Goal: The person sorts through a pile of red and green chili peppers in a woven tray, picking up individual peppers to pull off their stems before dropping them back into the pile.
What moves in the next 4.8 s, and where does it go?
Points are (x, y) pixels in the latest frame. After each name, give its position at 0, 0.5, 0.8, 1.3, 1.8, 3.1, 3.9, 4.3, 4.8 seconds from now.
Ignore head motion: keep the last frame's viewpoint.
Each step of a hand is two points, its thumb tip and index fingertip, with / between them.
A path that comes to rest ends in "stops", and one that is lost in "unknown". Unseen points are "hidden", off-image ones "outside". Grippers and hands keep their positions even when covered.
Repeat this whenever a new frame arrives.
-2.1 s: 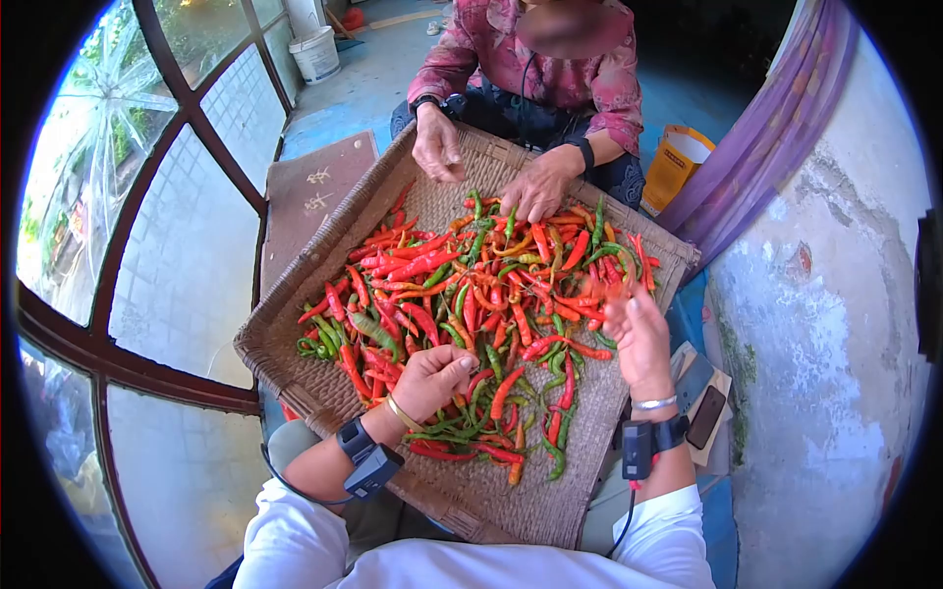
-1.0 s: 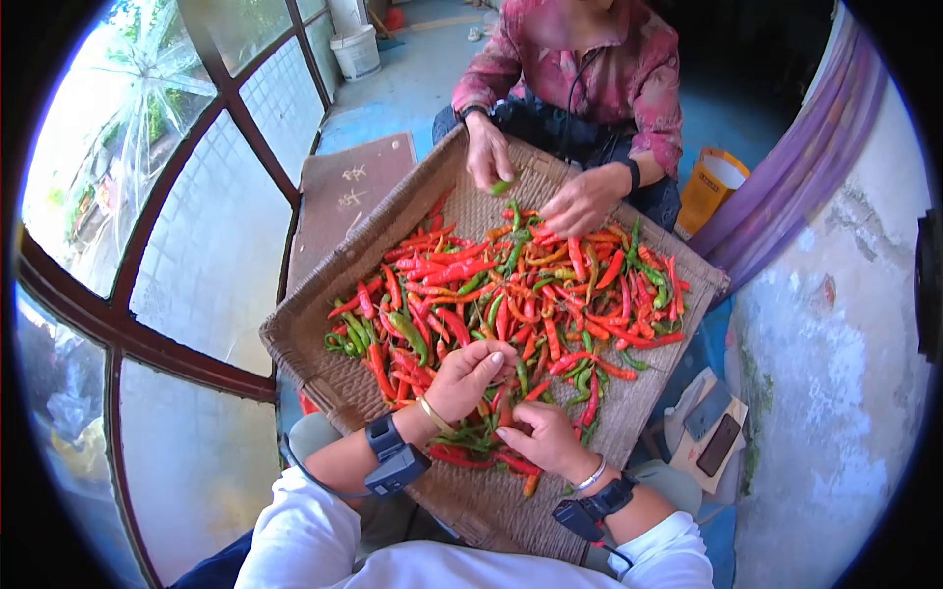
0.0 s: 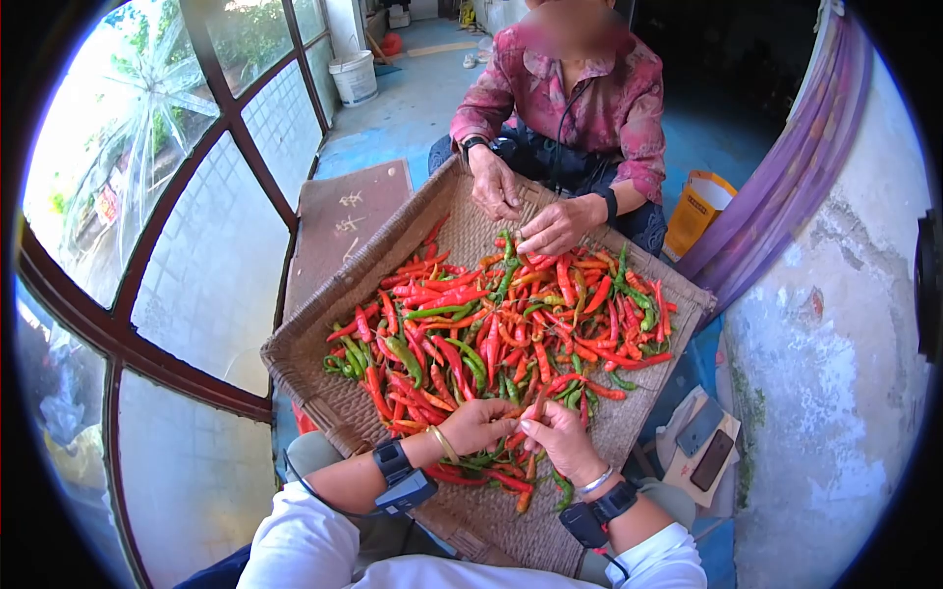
red chili pepper: (528, 417) (565, 406) hidden hidden hidden hidden hidden hidden hidden
orange-red chili pepper: hidden hidden hidden hidden hidden hidden (507, 427) (500, 419) (525, 416)
left hand: (516, 424)/(522, 417) (512, 412)/(524, 419) (506, 409)/(519, 422) (487, 391)/(495, 383) (491, 389)/(500, 394) (436, 371)/(438, 366) (493, 433)/(494, 425) (488, 422)/(487, 408) (486, 410)/(487, 398)
right hand: (525, 423)/(524, 419) (576, 389)/(570, 390) (652, 333)/(640, 322) (514, 425)/(516, 397) (537, 409)/(530, 407) (543, 404)/(533, 398) (506, 437)/(504, 415) (505, 432)/(497, 425) (541, 415)/(537, 411)

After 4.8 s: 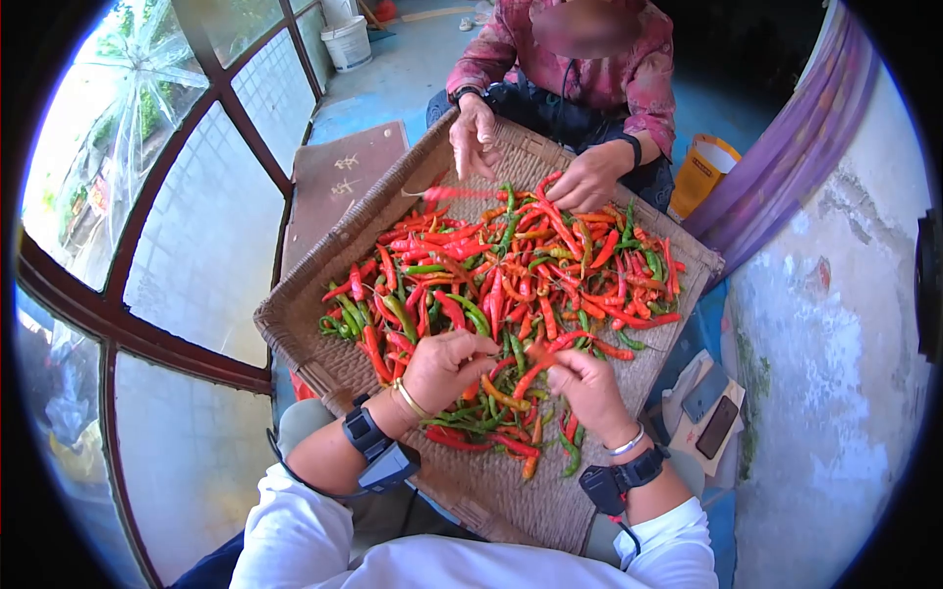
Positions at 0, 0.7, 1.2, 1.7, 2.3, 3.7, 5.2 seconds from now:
orange-red chili pepper: (533, 374) (611, 314) hidden hidden hidden hidden hidden
yellow-orange chili pepper: hidden hidden hidden hidden hidden (529, 382) (630, 283)
left hand: (492, 367)/(493, 354) (511, 415)/(507, 400) (520, 410)/(513, 395) (528, 384)/(525, 392) (494, 347)/(499, 359) (508, 400)/(504, 386) (484, 389)/(482, 383)
right hand: (550, 372)/(545, 369) (630, 308)/(613, 309) (509, 398)/(509, 381) (533, 379)/(528, 369) (554, 369)/(544, 362) (571, 351)/(563, 341) (529, 382)/(522, 374)

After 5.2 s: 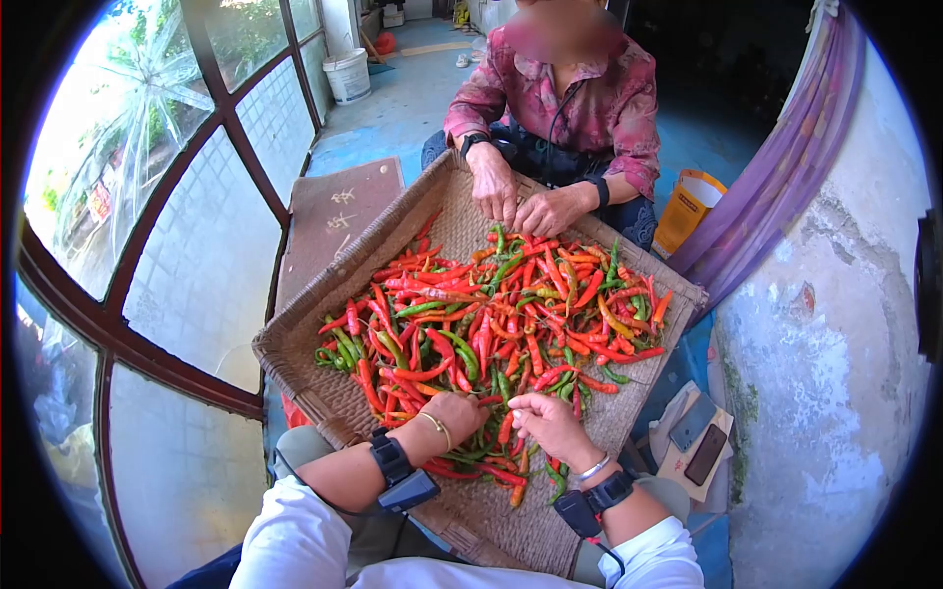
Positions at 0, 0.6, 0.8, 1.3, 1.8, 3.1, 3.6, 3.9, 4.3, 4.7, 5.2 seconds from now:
olive-yellow chili pepper: hidden hidden hidden hidden (523, 414) (392, 366) stops
red chili pepper: hidden hidden hidden hidden hidden hidden hidden (524, 399) (551, 392) (577, 338) hidden
left hand: (473, 421)/(471, 415) (468, 418)/(466, 414) (468, 420)/(467, 415) (503, 434)/(500, 424) (507, 433)/(513, 412) (475, 432)/(477, 427) (490, 417)/(498, 403) (508, 419)/(510, 400) (511, 432)/(509, 426) (505, 416)/(505, 411) (478, 382)/(494, 382)
right hand: (516, 414)/(509, 407) (504, 430)/(501, 420) (502, 432)/(501, 420) (495, 436)/(495, 410) (546, 391)/(533, 399) (512, 437)/(503, 424) (508, 424)/(514, 418) (515, 410)/(512, 409) (569, 374)/(560, 379) (613, 330)/(599, 323) (467, 449)/(472, 440)

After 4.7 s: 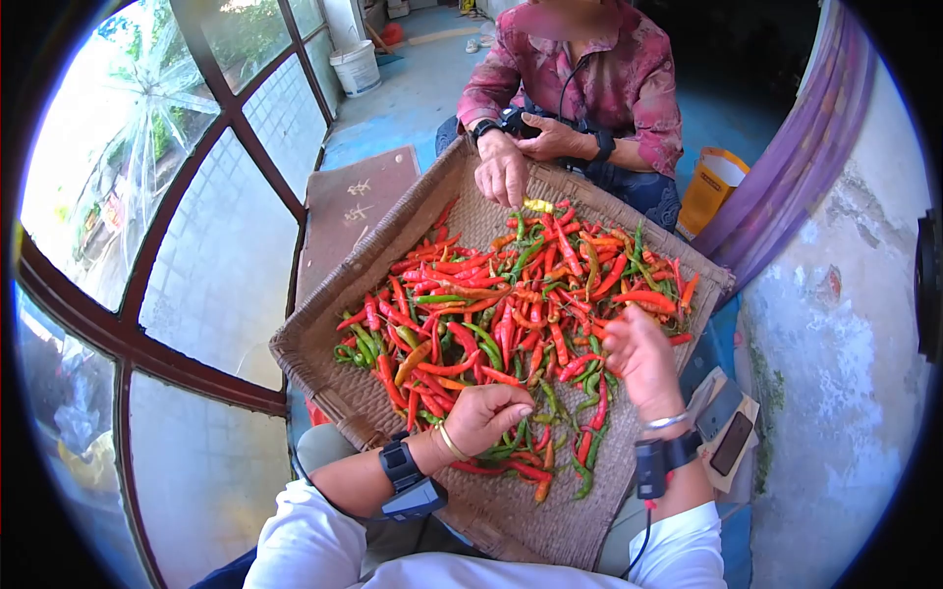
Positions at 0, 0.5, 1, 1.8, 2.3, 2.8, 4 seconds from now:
large red chili pepper: hidden hidden (577, 370) (619, 270) stops
curved green chili pepper: hidden hidden hidden (492, 402) (495, 403) (495, 367) (667, 306)
left hand: (528, 412)/(529, 406) (500, 378)/(517, 377) (537, 415)/(543, 407) (479, 440)/(479, 433) (493, 441)/(486, 428) (512, 402)/(505, 399) (520, 431)/(523, 411)
right hand: (640, 319)/(626, 311) (490, 445)/(495, 436) (560, 384)/(550, 385) (588, 355)/(580, 350) (512, 431)/(512, 414) (519, 421)/(512, 413) (680, 319)/(667, 312)

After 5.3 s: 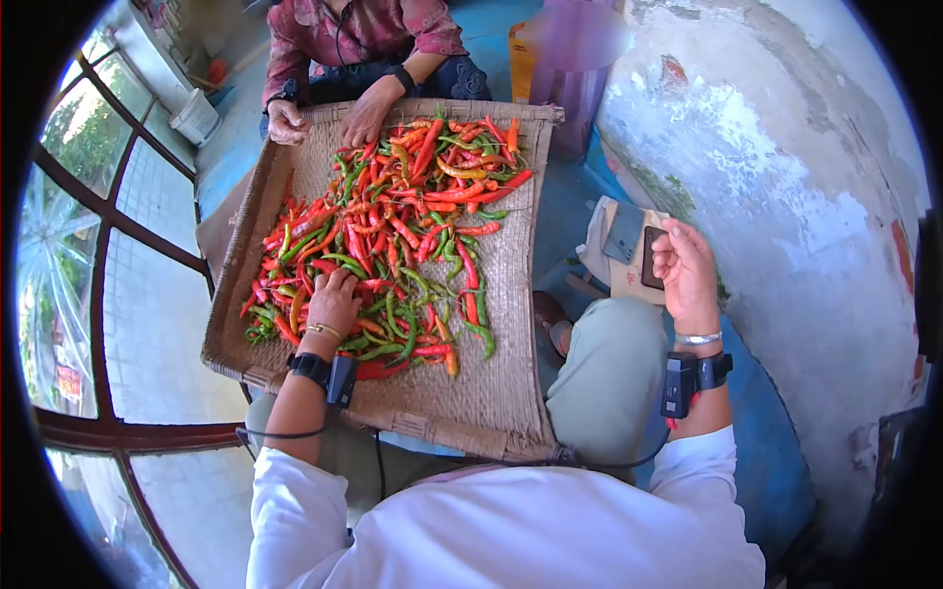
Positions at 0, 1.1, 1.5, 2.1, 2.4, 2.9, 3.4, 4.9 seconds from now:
left hand: (357, 303)/(354, 279) (377, 297)/(373, 276) (567, 486)/(581, 461) (385, 430)/(418, 431) (433, 346)/(445, 353) (463, 370)/(466, 379) (465, 371)/(466, 382) outside/(403, 575)
right hand: (677, 230)/(665, 224) (573, 163)/(565, 168) (680, 81)/(661, 84) (593, 184)/(592, 189) (548, 272)/(549, 270) (560, 293)/(562, 290) (555, 283)/(563, 278) (293, 309)/(290, 297)

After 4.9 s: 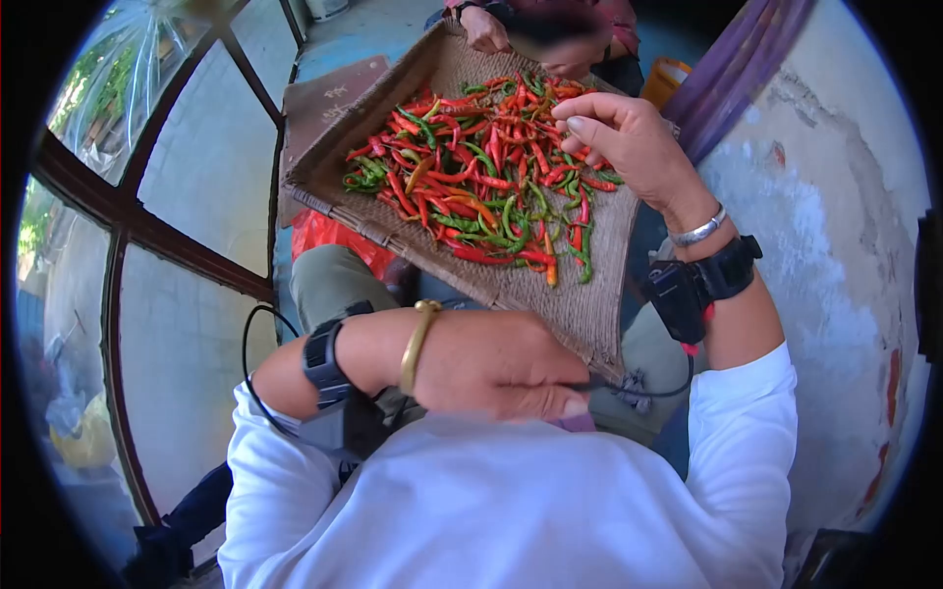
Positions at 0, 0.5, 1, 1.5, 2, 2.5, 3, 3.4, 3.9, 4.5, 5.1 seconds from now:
small orange-red chili pepper: hidden hidden hidden (529, 170) (529, 190) (530, 174) (524, 180) (534, 99) hidden hidden hidden
left hand: (578, 416)/(568, 406) (621, 329)/(601, 324) (508, 142)/(510, 131) (526, 186)/(520, 184) (522, 177)/(523, 189) (531, 173)/(539, 181) (524, 184)/(523, 188) (527, 100)/(527, 106) (510, 146)/(510, 134) (544, 211)/(539, 193) (537, 199)/(533, 189)
right hand: (572, 121)/(555, 116) (583, 126)/(570, 126) (578, 144)/(569, 146) (537, 176)/(530, 160) (531, 196)/(536, 194) (535, 180)/(528, 201) (537, 202)/(533, 214) (544, 200)/(537, 210) (547, 193)/(541, 201) (540, 192)/(532, 192) (571, 162)/(564, 167)

